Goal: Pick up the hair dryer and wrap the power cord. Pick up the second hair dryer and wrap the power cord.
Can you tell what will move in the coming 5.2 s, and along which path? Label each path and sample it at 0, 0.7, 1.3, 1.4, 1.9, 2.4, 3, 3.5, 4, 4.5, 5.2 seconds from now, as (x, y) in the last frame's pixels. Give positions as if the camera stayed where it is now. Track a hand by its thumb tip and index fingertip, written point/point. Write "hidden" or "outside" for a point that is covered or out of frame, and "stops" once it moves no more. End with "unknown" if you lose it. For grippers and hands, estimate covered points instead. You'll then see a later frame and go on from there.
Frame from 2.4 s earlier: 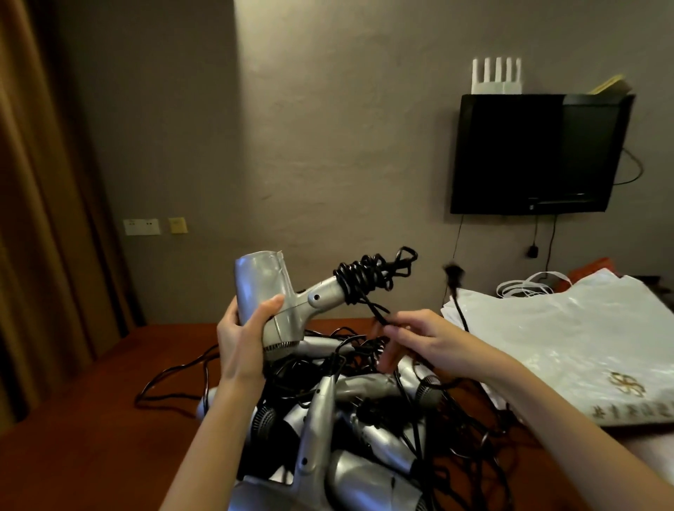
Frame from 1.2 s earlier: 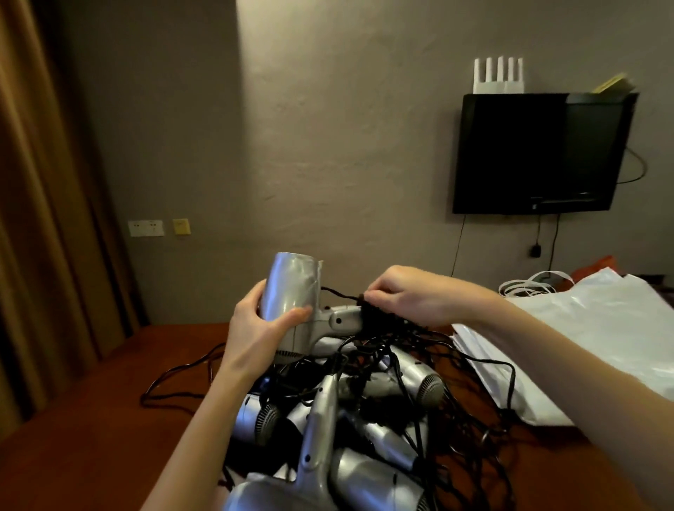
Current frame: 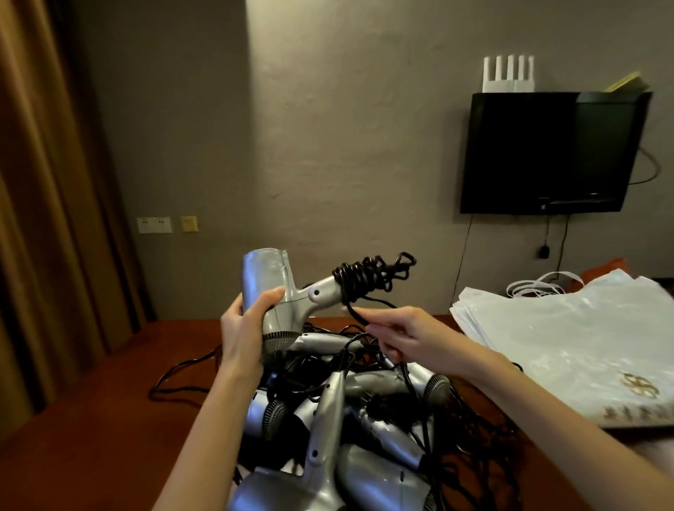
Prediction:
silver hair dryer with black cord: (295, 302) (325, 337) (305, 315) (310, 316) (322, 349) (213, 360) (61, 409) (64, 404) stops
silver hair dryer with black cord: (307, 342) (307, 342) (307, 342) (307, 342) (307, 342) (307, 342) (307, 342) (307, 342) (287, 338) (293, 333) (285, 321)
left hand: (289, 293)/(282, 294) (325, 320)/(320, 313) (290, 299)/(305, 309) (291, 303)/(310, 314) (318, 329)/(317, 330) (220, 329)/(218, 325) (73, 425)/(72, 427) (67, 407)/(44, 395) (215, 360)/(216, 349) (331, 346)/(330, 323) (342, 281)/(330, 281)
right hand: (367, 323)/(341, 306) (367, 307)/(377, 328) (349, 332)/(363, 373) (357, 342)/(379, 362) (351, 340)/(353, 336) (228, 404)/(253, 348) (47, 441)/(101, 399) (83, 413)/(137, 399) (274, 322)/(273, 315) (347, 341)/(347, 340) (392, 265)/(399, 302)

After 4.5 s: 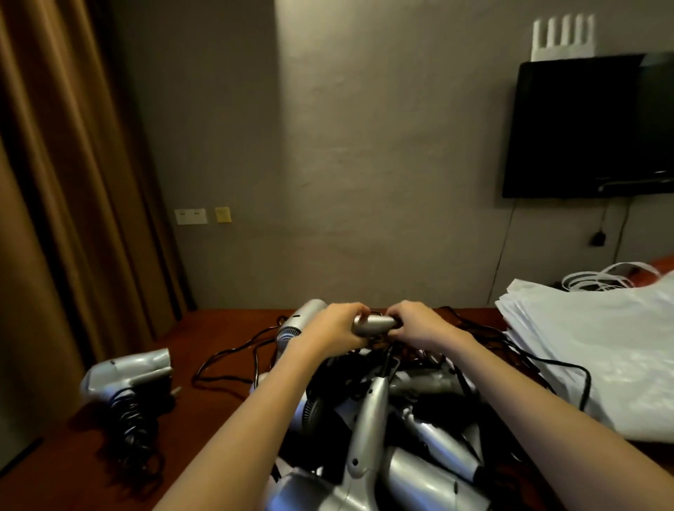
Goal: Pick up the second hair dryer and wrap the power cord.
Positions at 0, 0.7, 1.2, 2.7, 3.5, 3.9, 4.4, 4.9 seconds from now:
silver hair dryer with black cord: (329, 325) (321, 312) (333, 300) (189, 347) (216, 349) (303, 325) (257, 317) (278, 313)
left hand: (371, 341)/(369, 316) (385, 274)/(371, 274) (377, 243)/(365, 251) (235, 312)/(217, 298) (260, 310)/(248, 298) (344, 285)/(336, 281) (305, 266)/(288, 270) (322, 262)/(303, 262)
right hand: (388, 336)/(387, 335) (439, 256)/(447, 296) (395, 321)/(390, 301) (320, 310)/(316, 295) (293, 279)/(293, 286) (329, 241)/(319, 238) (391, 328)/(392, 343) (408, 198)/(416, 227)

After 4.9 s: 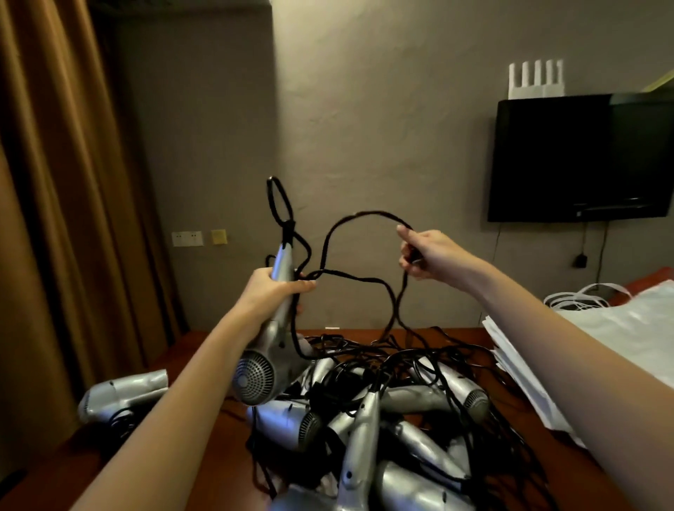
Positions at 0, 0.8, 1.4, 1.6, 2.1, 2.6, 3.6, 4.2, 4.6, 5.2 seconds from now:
silver hair dryer with black cord: (275, 333) (275, 327) (321, 329) (321, 332) (341, 331) (329, 328) (346, 296) (334, 304) (332, 299) (353, 321)
left hand: (318, 284)/(301, 283) (317, 281)/(298, 274) (366, 297)/(351, 286) (362, 304)/(348, 284) (389, 319)/(375, 307) (402, 345)/(393, 322) (328, 294)/(342, 305) (322, 301)/(317, 298) (318, 300)/(320, 303) (343, 313)/(338, 284)
right hand: (396, 226)/(404, 251) (393, 354)/(397, 361) (409, 231)/(409, 251) (420, 230)/(412, 257) (435, 270)/(406, 258) (399, 327)/(403, 317) (394, 325)/(375, 333) (395, 287)/(390, 286) (396, 323)/(381, 315) (417, 316)/(427, 328)

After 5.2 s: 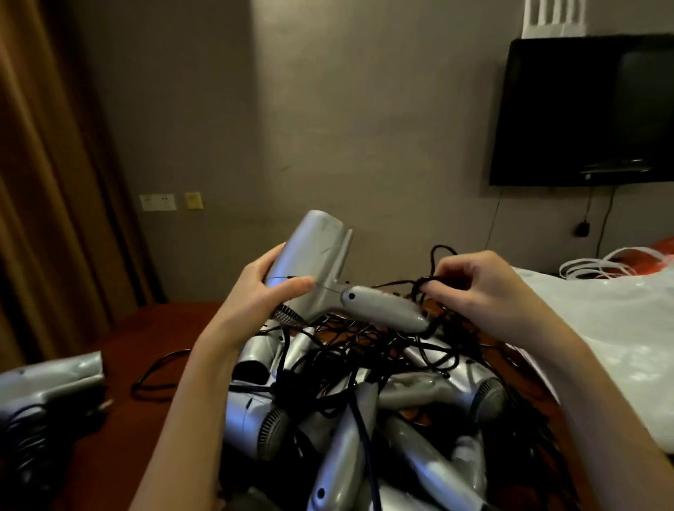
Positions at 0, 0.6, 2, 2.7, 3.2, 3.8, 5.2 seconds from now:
silver hair dryer with black cord: (330, 292) (311, 265) (298, 252) (316, 278) (313, 275) (297, 253) (302, 262)
left hand: (314, 281)/(311, 242) (287, 260)/(297, 260) (278, 245)/(272, 236) (292, 271)/(304, 269) (292, 266)/(292, 247) (279, 251)/(240, 216) (284, 255)/(262, 216)
right hand: (418, 285)/(431, 301) (396, 296)/(388, 317) (426, 269)/(409, 249) (415, 312)/(446, 328) (442, 269)/(414, 275) (429, 290)/(394, 261) (420, 279)/(406, 262)

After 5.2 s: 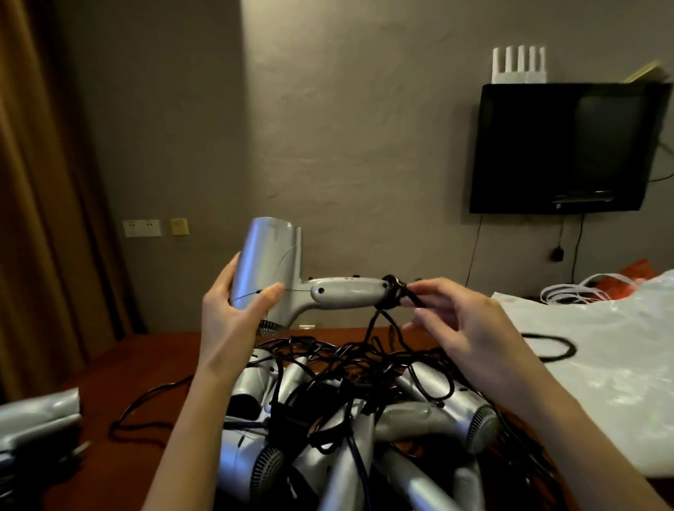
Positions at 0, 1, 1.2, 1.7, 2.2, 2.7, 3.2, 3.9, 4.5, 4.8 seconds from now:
silver hair dryer with black cord: (299, 293) (336, 328) (341, 334) (300, 295) (312, 290) (344, 345) (319, 298) (321, 304) (334, 317) (332, 307)
left hand: (282, 287)/(259, 248) (317, 315)/(326, 303) (322, 318)/(330, 296) (280, 286)/(249, 240) (290, 280)/(288, 269) (321, 326)/(335, 308) (300, 293)/(271, 234) (296, 295)/(305, 288) (316, 308)/(302, 252) (320, 302)/(289, 241)
right hand: (413, 308)/(400, 292) (437, 381)/(434, 378) (432, 339)/(435, 363) (410, 310)/(392, 306) (377, 331)/(375, 380) (412, 342)/(422, 357) (428, 302)/(415, 313) (393, 349)/(424, 387) (434, 304)/(418, 309) (423, 311)/(417, 325)

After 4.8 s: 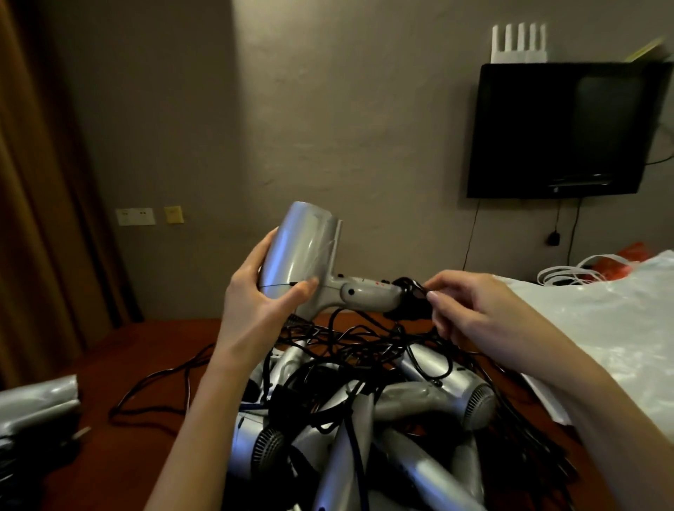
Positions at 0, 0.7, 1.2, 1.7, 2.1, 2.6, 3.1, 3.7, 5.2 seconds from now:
silver hair dryer with black cord: (330, 289) (337, 280) (365, 328) (318, 277) (311, 265) (339, 314) (335, 296) (304, 267) (337, 293)
left hand: (318, 283)/(285, 222) (318, 270)/(319, 269) (353, 312)/(345, 259) (302, 268)/(263, 226) (290, 257)/(283, 247) (318, 297)/(331, 279) (322, 284)/(292, 230) (286, 258)/(275, 248) (325, 280)/(298, 225)
right hand: (422, 291)/(416, 306) (397, 317)/(414, 355) (412, 312)/(452, 338) (396, 296)/(376, 280) (379, 309)/(370, 326) (418, 342)/(417, 343) (421, 287)/(412, 302) (383, 307)/(359, 301) (409, 291)/(406, 300)

